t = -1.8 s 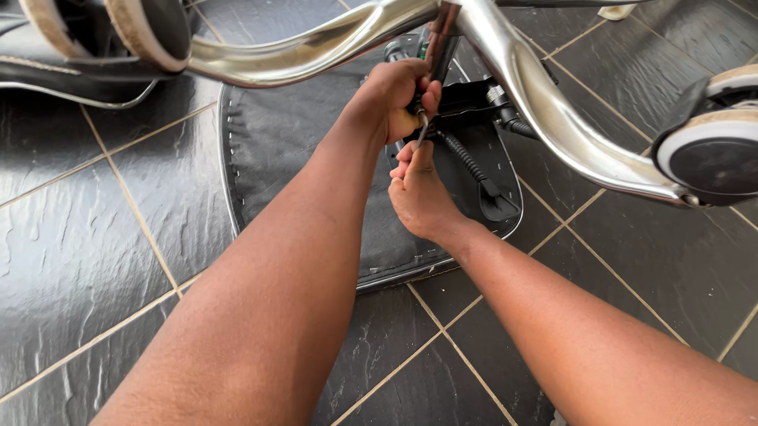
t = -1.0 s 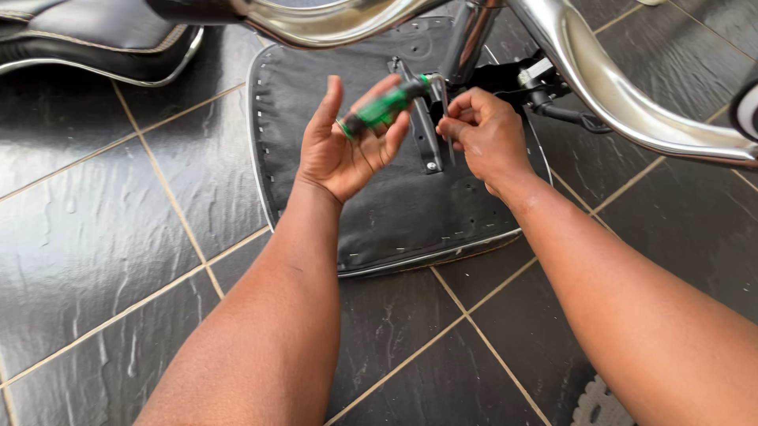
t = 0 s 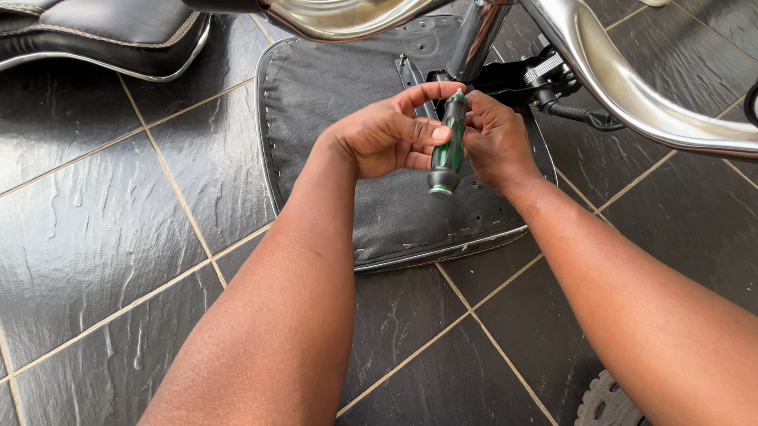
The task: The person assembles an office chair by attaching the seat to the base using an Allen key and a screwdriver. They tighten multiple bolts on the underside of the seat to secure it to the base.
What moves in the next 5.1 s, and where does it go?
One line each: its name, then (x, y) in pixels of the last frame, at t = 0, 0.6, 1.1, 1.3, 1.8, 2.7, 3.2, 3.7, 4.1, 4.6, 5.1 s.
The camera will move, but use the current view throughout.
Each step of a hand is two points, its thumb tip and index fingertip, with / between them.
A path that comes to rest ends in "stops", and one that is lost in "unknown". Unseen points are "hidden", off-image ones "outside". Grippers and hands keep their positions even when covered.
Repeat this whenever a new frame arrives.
green and black screwdriver: (449, 142) (504, 137) (507, 137) (511, 144) (512, 143) (476, 153) (478, 147) (464, 130) (465, 147) (460, 156) (413, 156)
silver Allen key: hidden (463, 91) (463, 100) (452, 130) (461, 116) (439, 133) hidden hidden hidden (437, 143) (438, 142)
left hand: (446, 130)/(458, 90) (501, 125)/(474, 104) (492, 124)/(473, 116) (458, 131)/(459, 122) (459, 136)/(445, 150) (453, 136)/(440, 150) (449, 132)/(466, 124) (411, 123)/(453, 113) (399, 125)/(447, 117) (286, 148)/(250, 167) (273, 148)/(258, 165)
right hand: (457, 128)/(449, 114) (464, 140)/(460, 122) (508, 115)/(490, 103) (505, 123)/(489, 108) (485, 131)/(464, 95) (454, 117)/(450, 105) (450, 112)/(446, 105) (454, 87)/(445, 98) (451, 96)/(447, 94) (441, 123)/(441, 95) (423, 105)/(437, 91)

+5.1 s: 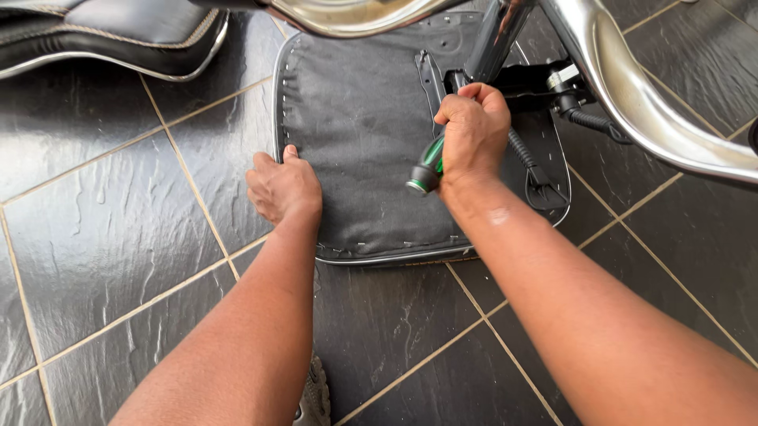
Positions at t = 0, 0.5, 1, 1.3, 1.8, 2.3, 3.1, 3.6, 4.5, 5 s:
green and black screwdriver: (431, 161) (428, 143) (445, 130) (437, 127) (428, 124) (431, 118) (414, 101) (408, 100) (414, 72) (425, 98)
silver Allen key: (457, 147) (458, 145) (458, 144) (462, 132) (461, 128) (461, 127) (460, 122) (459, 123) (463, 119) (467, 125)
left hand: (290, 148)/(274, 165) (386, 146)/(414, 144) (332, 110)/(384, 115) (314, 115)/(366, 120) (309, 96)/(366, 105) (312, 91)/(372, 105) (284, 67)/(339, 75) (282, 77)/(327, 79) (301, 0)/(338, 23) (438, 58)/(434, 86)
right hand: (443, 109)/(458, 95) (478, 62)/(462, 90) (503, 96)/(453, 124) (478, 99)/(455, 132) (470, 156)/(464, 119) (503, 146)/(511, 152) (506, 154)/(511, 153) stops

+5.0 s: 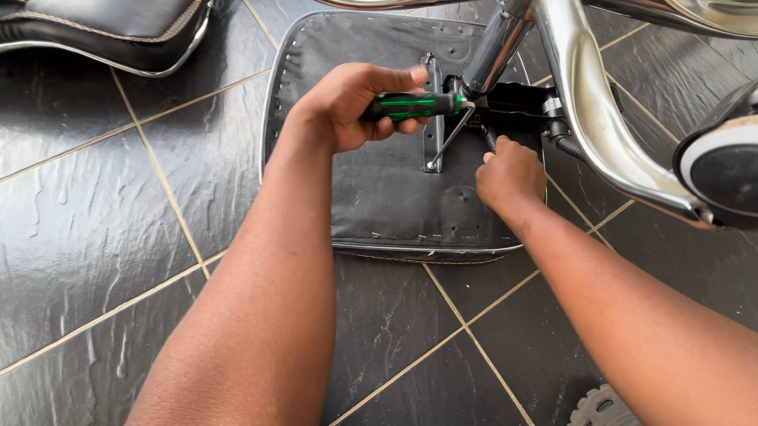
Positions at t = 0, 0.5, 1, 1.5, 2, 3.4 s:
green and black screwdriver: (411, 106) (377, 116) (342, 147) (330, 171) (347, 151) (377, 168)
silver Allen key: (452, 135) (419, 108) (391, 130) (387, 168) (411, 178) (398, 380)
black office chair seat with chrome base: (403, 137) (405, 138) (421, 137) (443, 145) (480, 155) (509, 162)
left hand: (425, 67)/(420, 94) (380, 88)/(382, 110) (307, 127)/(312, 132) (307, 152)/(305, 159) (346, 121)/(329, 133) (374, 135)/(365, 133)
right hand: (490, 161)/(496, 159) (441, 152)/(455, 153) (448, 151)/(461, 153) (481, 157)/(495, 156) (488, 171)/(545, 154) (508, 190)/(580, 163)

